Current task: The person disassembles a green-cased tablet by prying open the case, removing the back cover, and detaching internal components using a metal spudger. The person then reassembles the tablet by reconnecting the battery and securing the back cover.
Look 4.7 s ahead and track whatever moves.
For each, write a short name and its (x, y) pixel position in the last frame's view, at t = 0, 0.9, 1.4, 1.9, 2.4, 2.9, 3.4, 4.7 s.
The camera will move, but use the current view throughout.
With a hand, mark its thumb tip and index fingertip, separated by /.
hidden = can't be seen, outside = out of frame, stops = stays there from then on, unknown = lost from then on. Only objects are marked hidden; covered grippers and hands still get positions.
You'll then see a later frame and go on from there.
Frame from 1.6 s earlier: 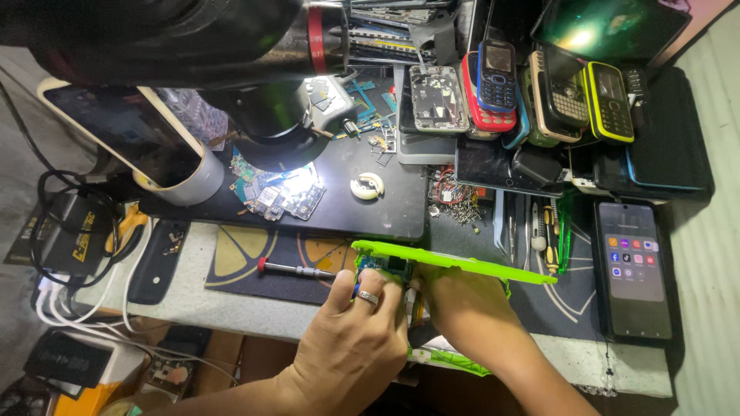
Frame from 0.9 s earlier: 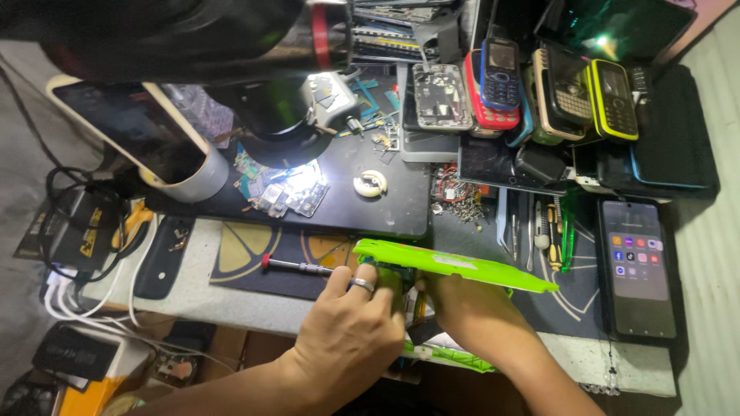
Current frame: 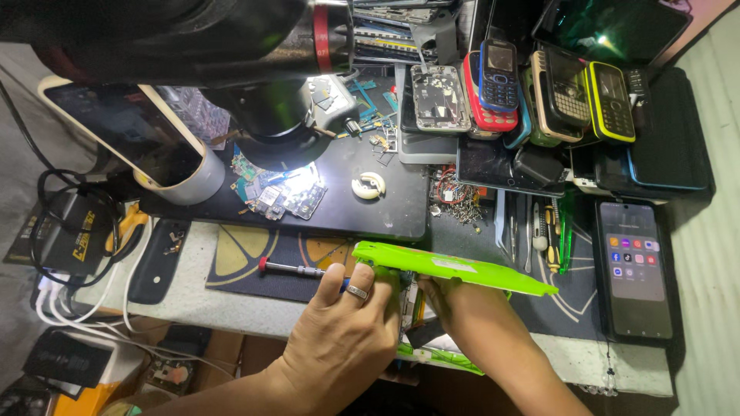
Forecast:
blue-handled pry tool: (346, 284) (348, 281) (349, 281) (331, 281) (326, 281) hidden hidden hidden
left hand: (384, 322)/(377, 308) (385, 318)/(382, 300) (385, 321)/(380, 303) (372, 326)/(362, 323) (369, 322)/(363, 304) (365, 317)/(363, 303) (367, 314)/(367, 295) (381, 333)/(368, 323)

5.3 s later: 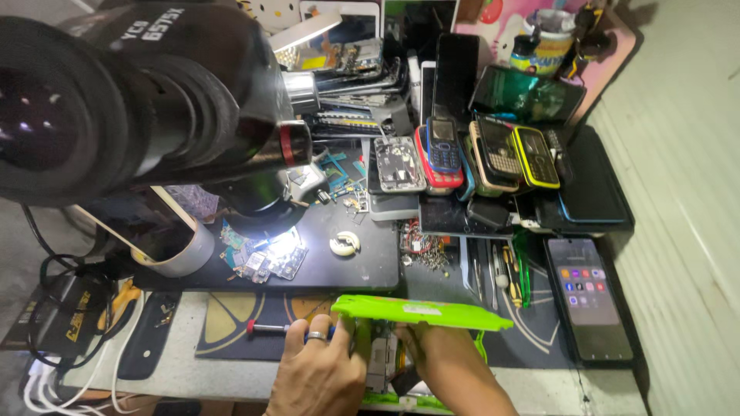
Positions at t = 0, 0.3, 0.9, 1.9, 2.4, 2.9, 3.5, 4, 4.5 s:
green tablet back cover: (422, 312) (421, 313) (426, 315) (432, 329) (428, 330) (429, 335) (430, 318) (381, 300) (383, 253)
opened green tablet body: (399, 367) (401, 366) (401, 369) (403, 380) (398, 369) (402, 375) (403, 378) (385, 342) (383, 302)
blue-handled pry tool: (330, 332) hidden hidden (315, 352) (332, 360) (351, 370) (353, 337) (255, 335) (286, 291)
left hand: (355, 363)/(345, 355) (356, 371)/(347, 358) (352, 371)/(346, 361) (363, 379)/(352, 357) (349, 368)/(353, 343) (344, 358)/(348, 346) (354, 335)/(356, 299) (293, 334)/(291, 298) (309, 277)/(298, 262)
right hand: (400, 334)/(404, 323) (400, 331)/(408, 326) (402, 332)/(409, 322) (410, 335)/(404, 317) (418, 327)/(412, 309) (437, 325)/(433, 307) (463, 376)/(464, 365) (520, 330)/(516, 334) (474, 266)/(472, 271)

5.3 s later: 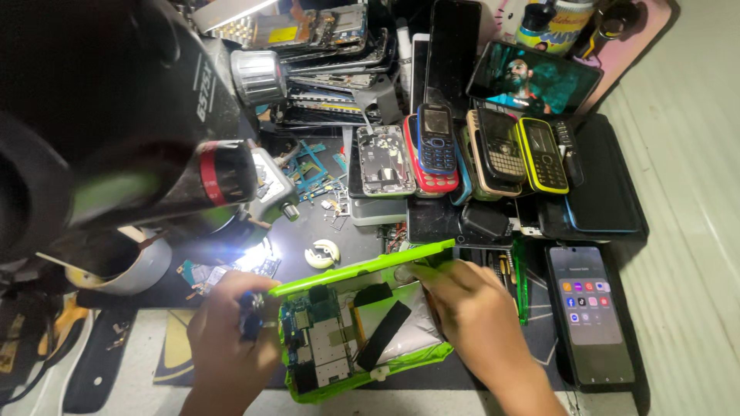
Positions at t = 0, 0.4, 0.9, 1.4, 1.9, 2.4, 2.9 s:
green tablet back cover: (362, 267) (362, 269) (359, 262) (356, 262) (358, 261) (359, 265) (424, 268)
opened green tablet body: (363, 333) (364, 335) (363, 327) (363, 327) (358, 329) (363, 330) (417, 332)
blue-handled pry tool: (250, 314) (254, 313) (251, 303) (249, 304) (250, 303) (248, 305) (299, 286)
small round wired speaker: hidden hidden (428, 269) (436, 270) (382, 277) hidden hidden
left hand: (278, 297)/(261, 286) (279, 301)/(261, 287) (277, 293)/(260, 278) (276, 289)/(257, 278) (277, 286)/(257, 277) (277, 292)/(256, 281) (322, 273)/(310, 263)
right hand: (431, 293)/(416, 267) (433, 294)/(418, 270) (446, 278)/(438, 259) (449, 270)/(443, 268) (392, 290)/(392, 274) (437, 272)/(466, 232) (508, 258)/(507, 254)

